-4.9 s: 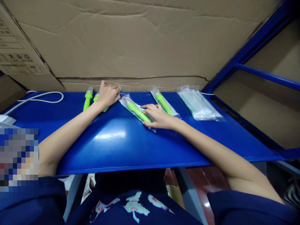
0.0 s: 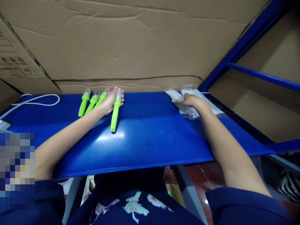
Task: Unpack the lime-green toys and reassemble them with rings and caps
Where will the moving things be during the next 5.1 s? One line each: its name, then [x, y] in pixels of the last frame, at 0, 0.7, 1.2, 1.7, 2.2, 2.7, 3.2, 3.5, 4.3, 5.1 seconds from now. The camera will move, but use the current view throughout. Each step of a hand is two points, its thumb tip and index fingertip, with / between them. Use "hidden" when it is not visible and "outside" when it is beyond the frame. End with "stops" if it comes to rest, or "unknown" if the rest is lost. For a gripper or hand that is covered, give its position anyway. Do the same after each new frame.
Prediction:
lime-green toy handle: [115, 115] [115, 116] [125, 115] [141, 112] [140, 106] [134, 96] [136, 100] [141, 93] [145, 88] [143, 89]
clear dome cap: [119, 93] [121, 94] [122, 94] [123, 98] [122, 99] [120, 100] [119, 101] [119, 100] [129, 93] [123, 89]
clear plastic bag: [187, 109] [197, 104] hidden hidden hidden hidden hidden hidden hidden hidden
clear plastic bag: [180, 102] [194, 100] [194, 100] [198, 102] stops
left hand: [117, 84]/[124, 92] [118, 89]/[125, 94] [126, 96]/[124, 90] [130, 97]/[123, 94] [132, 109]/[131, 100] [124, 93]/[120, 106] [126, 103]/[121, 103] [125, 103]/[121, 101] [131, 95]/[129, 93] [125, 89]/[122, 81]
right hand: [172, 101]/[184, 98] [189, 96]/[207, 90] [184, 98]/[193, 97] [142, 110]/[144, 108] [142, 111]/[142, 109] [136, 98]/[135, 90] [137, 102]/[137, 99] [145, 94]/[144, 90] [147, 92]/[148, 90] [146, 93]/[147, 92]

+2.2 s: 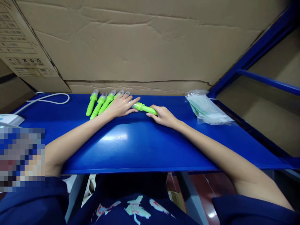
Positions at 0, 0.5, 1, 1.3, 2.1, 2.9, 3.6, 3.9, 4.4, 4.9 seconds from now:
lime-green toy handle: [145, 109] [139, 98] [142, 102] [147, 96] [153, 90] [150, 92] [148, 93] stops
clear dome cap: [128, 101] [127, 102] [125, 103] [125, 101] [135, 96] [130, 91] [129, 90] [127, 89] [127, 83] [123, 84]
small white light insert: hidden hidden hidden hidden [138, 97] hidden hidden [129, 97] [128, 93] [129, 93]
left hand: [138, 111]/[137, 102] [131, 95]/[126, 108] [132, 105]/[127, 104] [131, 105]/[127, 102] [137, 98]/[135, 95] [131, 92]/[129, 83] [130, 95]/[131, 88] [130, 95]/[130, 88] [129, 87]/[128, 83] [127, 86]/[124, 83]
right hand: [147, 114]/[148, 112] [142, 101]/[141, 93] [142, 105]/[143, 101] [151, 97]/[150, 93] [153, 95]/[155, 93] [152, 96]/[153, 95] [150, 98]/[152, 96] stops

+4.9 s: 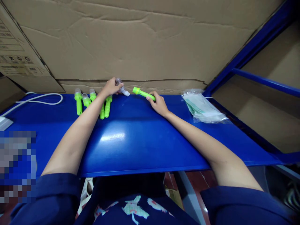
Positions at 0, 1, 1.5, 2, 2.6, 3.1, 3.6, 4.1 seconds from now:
lime-green toy handle: [144, 94] [148, 92] [159, 99] [183, 104] [186, 103] stops
lime-green toy handle: [108, 107] [108, 107] [108, 107] [108, 112] [132, 114] [142, 102] [131, 107] [137, 104]
clear dome cap: [119, 83] [118, 88] [114, 90] stops
clear dome cap: hidden hidden hidden hidden [123, 98] [129, 95] [126, 100] [122, 105]
left hand: [123, 85]/[120, 83] [120, 87]/[119, 86] [116, 92]/[113, 87] [112, 101]/[109, 96] [127, 96]/[126, 99] [134, 103]/[132, 95] [130, 111]/[121, 113] [131, 109]/[122, 109]
right hand: [147, 97]/[148, 96] [151, 96]/[152, 95] [160, 103]/[161, 103] [170, 95]/[172, 94] [132, 107]/[137, 113] [142, 99]/[140, 106] [135, 109]/[133, 104] [141, 98]/[143, 98]

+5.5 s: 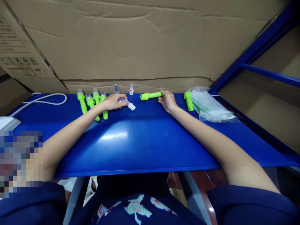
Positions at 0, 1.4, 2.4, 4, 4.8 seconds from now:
lime-green toy handle: [152, 96] [150, 90] [152, 92] [183, 97] [181, 101]
lime-green toy handle: [104, 108] [104, 108] [104, 108] [104, 108] [112, 114]
clear dome cap: [122, 100] [130, 96] [125, 90] [111, 89] [111, 89]
clear dome cap: [103, 93] [103, 93] [103, 93] [103, 93] [110, 96]
small white light insert: [131, 106] [133, 97] [129, 89] stops
left hand: [129, 104]/[127, 104] [134, 101]/[130, 97] [131, 96]/[124, 91] [110, 95]/[100, 88] unknown
right hand: [159, 89]/[163, 92] [154, 85]/[159, 87] [158, 86]/[162, 88] [169, 102]/[170, 101] [178, 100]/[184, 95]

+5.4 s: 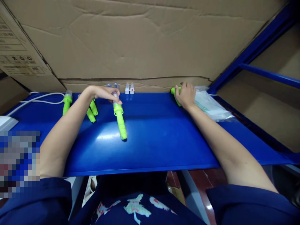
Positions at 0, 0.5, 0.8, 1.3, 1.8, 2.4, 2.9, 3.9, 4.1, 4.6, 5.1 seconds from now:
lime-green toy handle: [120, 121] [153, 94] [156, 92] [149, 97] [142, 98] [142, 99] [148, 92] [155, 91] [156, 91] [156, 90] [155, 92]
clear dome cap: [115, 97] [127, 97] [135, 98] [129, 103] [124, 100] [125, 100] [128, 97] [125, 91] [132, 92] [138, 82] [122, 95]
small white light insert: hidden hidden hidden hidden hidden hidden [132, 96] [130, 98] [133, 97] [137, 89] [136, 89]
left hand: [121, 104]/[119, 100] [139, 84]/[133, 96] [140, 104]/[138, 99] [136, 114]/[132, 111] [131, 111]/[125, 106] [130, 112]/[126, 107] [135, 101]/[133, 102] [129, 96]/[127, 89] [134, 96]/[133, 89] [140, 87]/[139, 78] [126, 94]/[123, 85]
right hand: [175, 88]/[179, 85] [145, 90]/[145, 93] [151, 81]/[148, 92] [147, 93]/[142, 98] [149, 101]/[149, 95] [147, 100]/[146, 96] [154, 90]/[156, 85] [161, 86]/[164, 85] stops

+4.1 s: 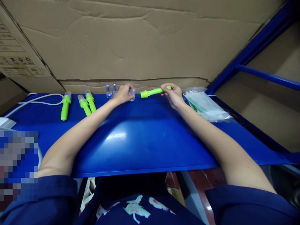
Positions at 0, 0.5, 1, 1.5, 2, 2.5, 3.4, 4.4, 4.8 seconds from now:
lime-green toy handle: [155, 92] [156, 91] [154, 93] [153, 95] [165, 93] [167, 95] [165, 98] stops
lime-green toy with clear cap: [91, 101] [91, 101] [91, 101] [91, 101] [93, 104] [95, 106] [102, 128] [137, 104] [140, 104]
clear dome cap: [132, 93] [137, 83] [121, 96] [102, 94] [102, 90] stops
small white light insert: [132, 98] [136, 90] stops
left hand: [134, 97]/[133, 90] [139, 88]/[138, 79] [125, 95]/[123, 86] [105, 96]/[100, 88] unknown
right hand: [160, 86]/[163, 86] [161, 85]/[163, 86] [159, 87]/[162, 88] [157, 89]/[160, 89] [162, 92]/[162, 91] [162, 99]/[164, 97] [147, 105]/[148, 105] [141, 114]/[139, 107] [146, 102]/[145, 106]

